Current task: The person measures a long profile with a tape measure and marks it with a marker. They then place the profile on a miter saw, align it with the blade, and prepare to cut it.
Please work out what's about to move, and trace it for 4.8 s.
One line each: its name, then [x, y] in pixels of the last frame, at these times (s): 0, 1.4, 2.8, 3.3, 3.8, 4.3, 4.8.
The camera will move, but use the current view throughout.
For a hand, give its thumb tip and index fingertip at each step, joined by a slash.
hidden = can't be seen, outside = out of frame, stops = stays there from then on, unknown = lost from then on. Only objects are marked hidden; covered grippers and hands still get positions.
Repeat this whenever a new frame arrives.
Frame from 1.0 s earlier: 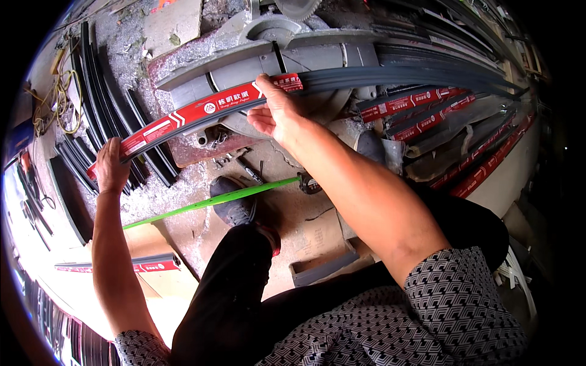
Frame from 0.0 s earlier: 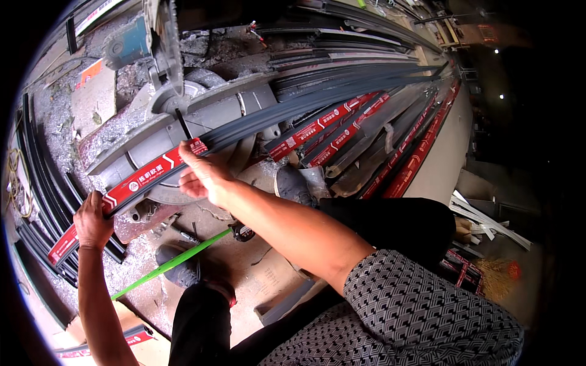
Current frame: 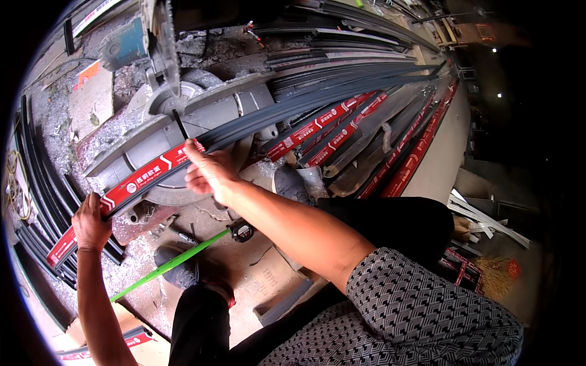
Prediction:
long dark grey profile with red label: [200, 146] [190, 156] [189, 135] [189, 128] stops
left hand: [100, 212]/[96, 205] [88, 230]/[85, 221] [91, 214]/[86, 205] [91, 205]/[87, 193] [91, 198]/[88, 186] stops
right hand: [190, 139]/[194, 167] [289, 111]/[288, 113] [286, 92]/[287, 94] [282, 94]/[282, 101] [183, 150]/[188, 163] [165, 142]/[168, 159] [165, 140]/[165, 158]

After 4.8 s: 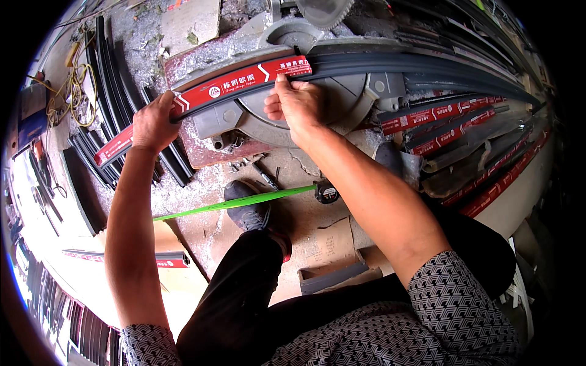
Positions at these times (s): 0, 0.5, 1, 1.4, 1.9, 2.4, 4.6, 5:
miter saw head with teal handle: [324, 11] [324, 11] [324, 11] [324, 11] [324, 11] [324, 11] [406, 36] [371, 95]
left hand: [173, 116]/[171, 102] [177, 116]/[171, 103] [185, 116]/[175, 102] [186, 112]/[178, 100] [184, 105]/[176, 93] [183, 107]/[176, 95] [183, 98]/[180, 83] [182, 97]/[180, 87]

